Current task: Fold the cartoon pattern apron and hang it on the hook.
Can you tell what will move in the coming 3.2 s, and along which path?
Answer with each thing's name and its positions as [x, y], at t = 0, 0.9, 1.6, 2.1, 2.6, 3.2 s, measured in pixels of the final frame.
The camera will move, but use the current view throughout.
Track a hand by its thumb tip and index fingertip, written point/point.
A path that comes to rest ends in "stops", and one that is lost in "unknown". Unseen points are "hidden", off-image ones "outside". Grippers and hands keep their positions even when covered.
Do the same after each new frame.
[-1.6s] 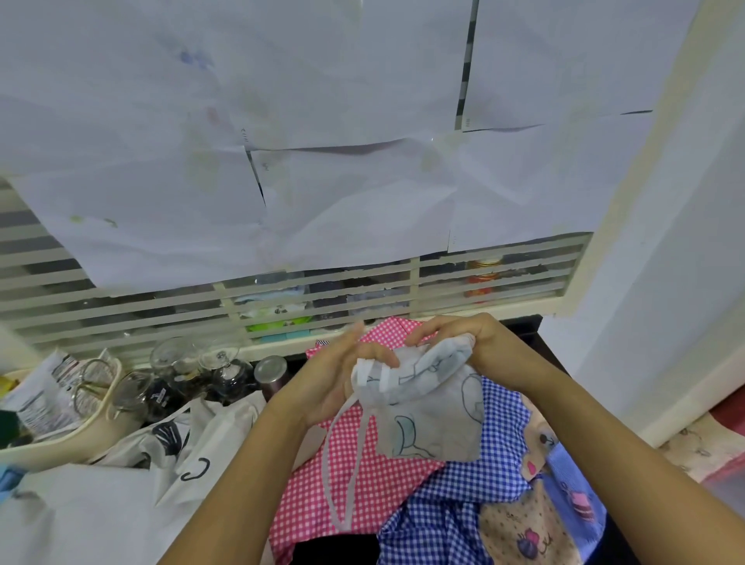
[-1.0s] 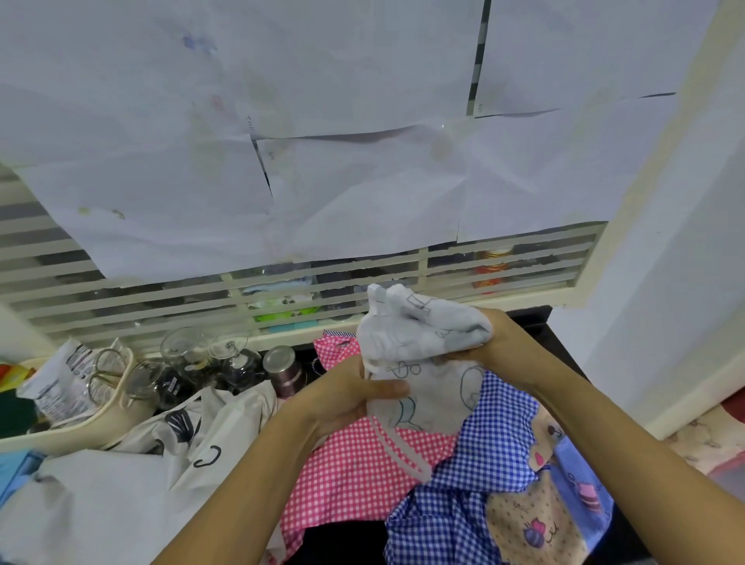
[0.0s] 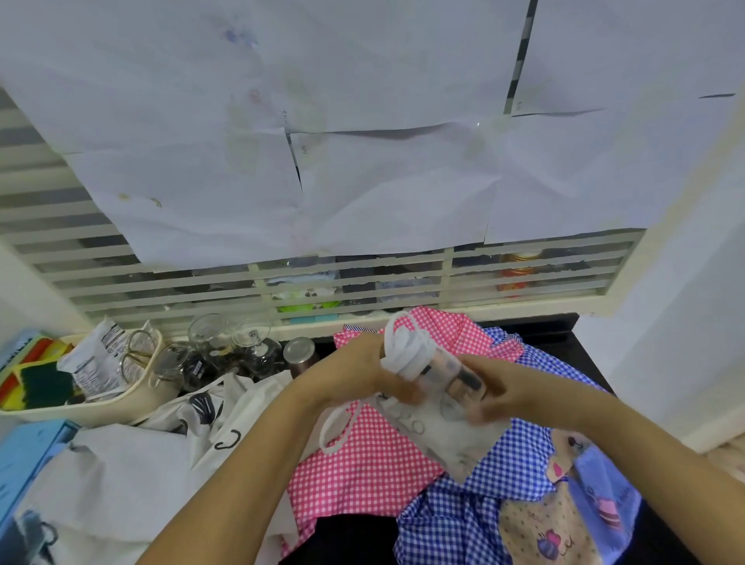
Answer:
white cartoon pattern apron: [440, 398] [423, 379] [441, 360] [455, 346] [448, 350] [438, 351]
left hand: [420, 395]/[430, 369] [422, 373]/[422, 354] unknown
right hand: [454, 423]/[428, 381] [426, 416]/[450, 334] unknown

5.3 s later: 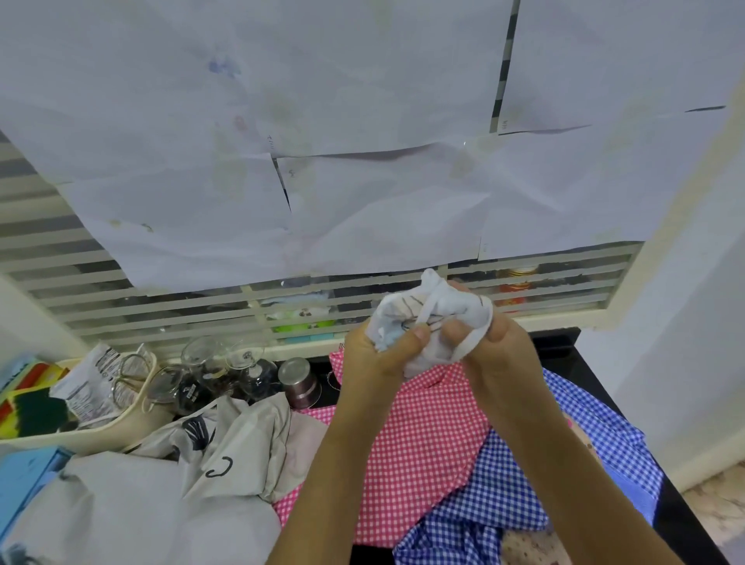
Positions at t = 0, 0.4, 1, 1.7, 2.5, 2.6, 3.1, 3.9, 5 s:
white cartoon pattern apron: hidden [444, 336] [462, 314] [479, 226] [311, 227] [177, 240] hidden hidden hidden

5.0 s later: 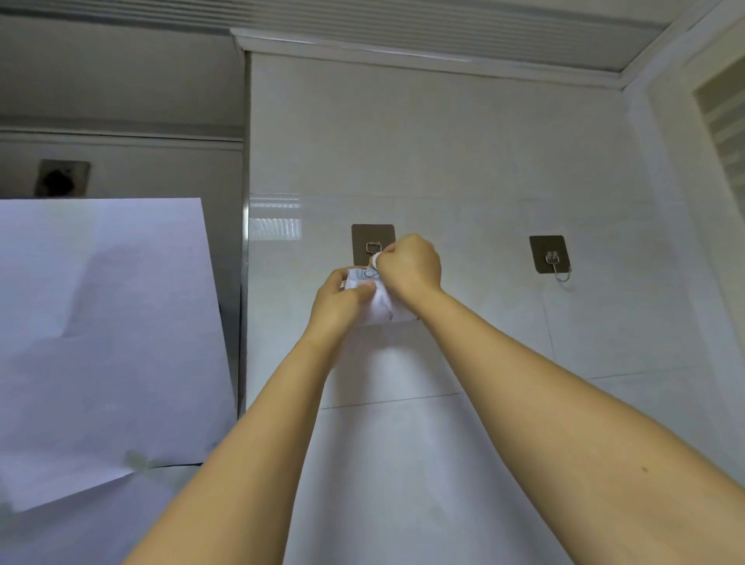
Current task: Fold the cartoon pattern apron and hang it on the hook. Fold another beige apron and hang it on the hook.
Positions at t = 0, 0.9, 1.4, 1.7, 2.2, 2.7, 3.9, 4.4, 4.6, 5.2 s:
white cartoon pattern apron: [378, 298] [393, 312] [368, 318] hidden hidden hidden hidden hidden hidden hidden
left hand: [370, 288]/[372, 274] [373, 311]/[371, 289] outside outside unknown
right hand: [386, 267]/[387, 274] [411, 276]/[434, 287] outside unknown

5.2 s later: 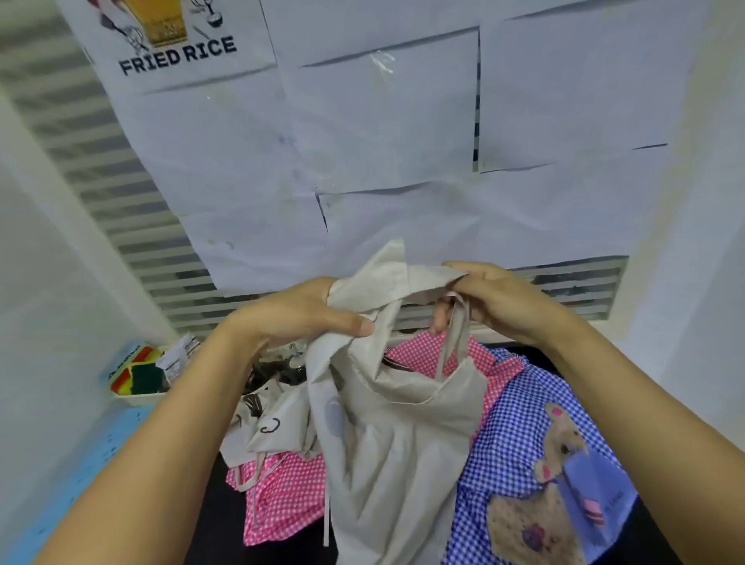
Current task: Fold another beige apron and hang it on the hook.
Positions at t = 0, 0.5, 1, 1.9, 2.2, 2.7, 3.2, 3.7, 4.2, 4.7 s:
beige apron with gray utensil print: [396, 431] outside outside outside outside outside outside outside outside outside
left hand: [372, 338]/[381, 321] [320, 463]/[315, 418] outside outside outside outside outside outside outside [337, 350]/[354, 379]
right hand: [440, 284]/[422, 294] [433, 475]/[410, 528] [613, 527]/[617, 422] outside outside outside outside outside outside [585, 337]/[602, 373]

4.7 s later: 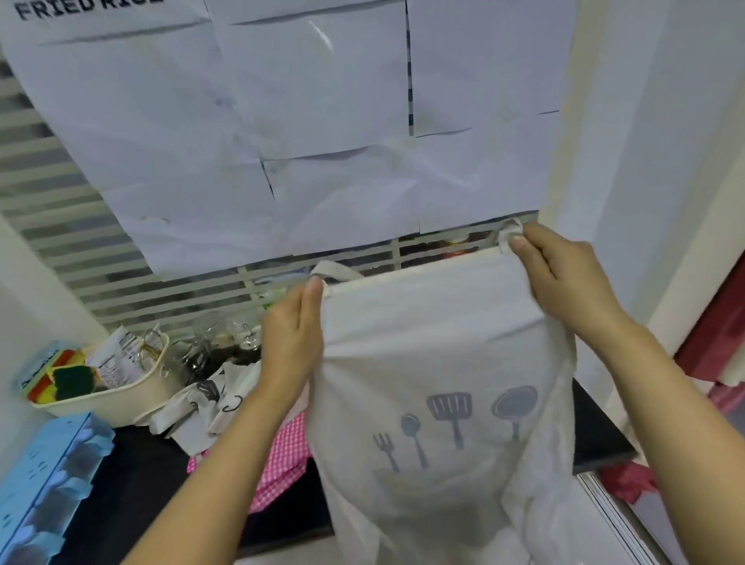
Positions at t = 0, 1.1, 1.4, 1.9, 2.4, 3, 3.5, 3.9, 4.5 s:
beige apron with gray utensil print: [448, 419] [419, 371] [421, 381] [422, 400] [412, 420] [423, 416] [433, 416] [445, 416] [437, 417]
left hand: [312, 279]/[329, 307] [366, 320]/[353, 311] [374, 374]/[357, 390] [369, 442]/[355, 414] [242, 437]/[246, 420] [440, 469]/[387, 423] [442, 476]/[389, 422] stops
right hand: [516, 235]/[531, 261] [419, 314]/[421, 313] [427, 326]/[411, 322] [428, 440]/[413, 400] [454, 437]/[456, 388] [545, 400]/[518, 376] [550, 411]/[553, 418] [596, 371]/[597, 366] [578, 534]/[576, 525]

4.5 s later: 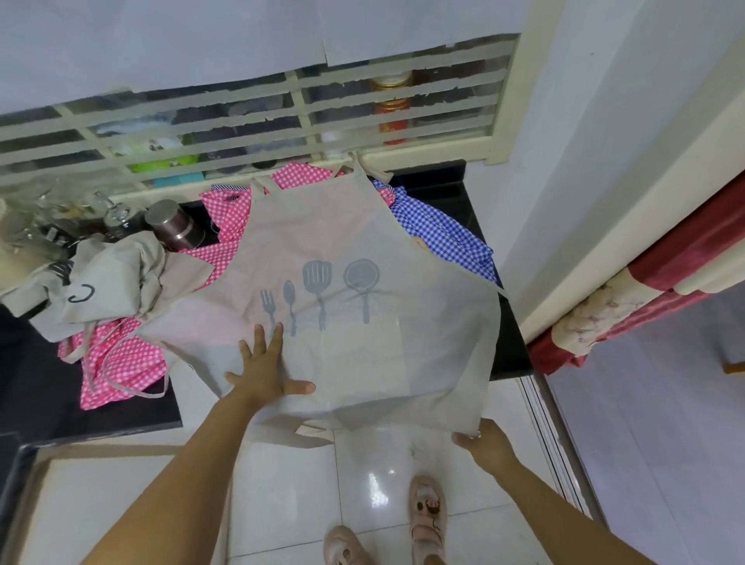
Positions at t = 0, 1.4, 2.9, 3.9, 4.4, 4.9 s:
beige apron with gray utensil print: [332, 320] [318, 377] [290, 411] [278, 465] [205, 504] [307, 327]
left hand: [316, 386]/[277, 322] [243, 436]/[238, 449] [160, 501]/[166, 509] outside [11, 468]/outside [157, 225]/[140, 230]
right hand: [450, 438]/[454, 427] [402, 465]/[390, 454] [414, 467]/[410, 453] [491, 532]/[489, 522] unknown

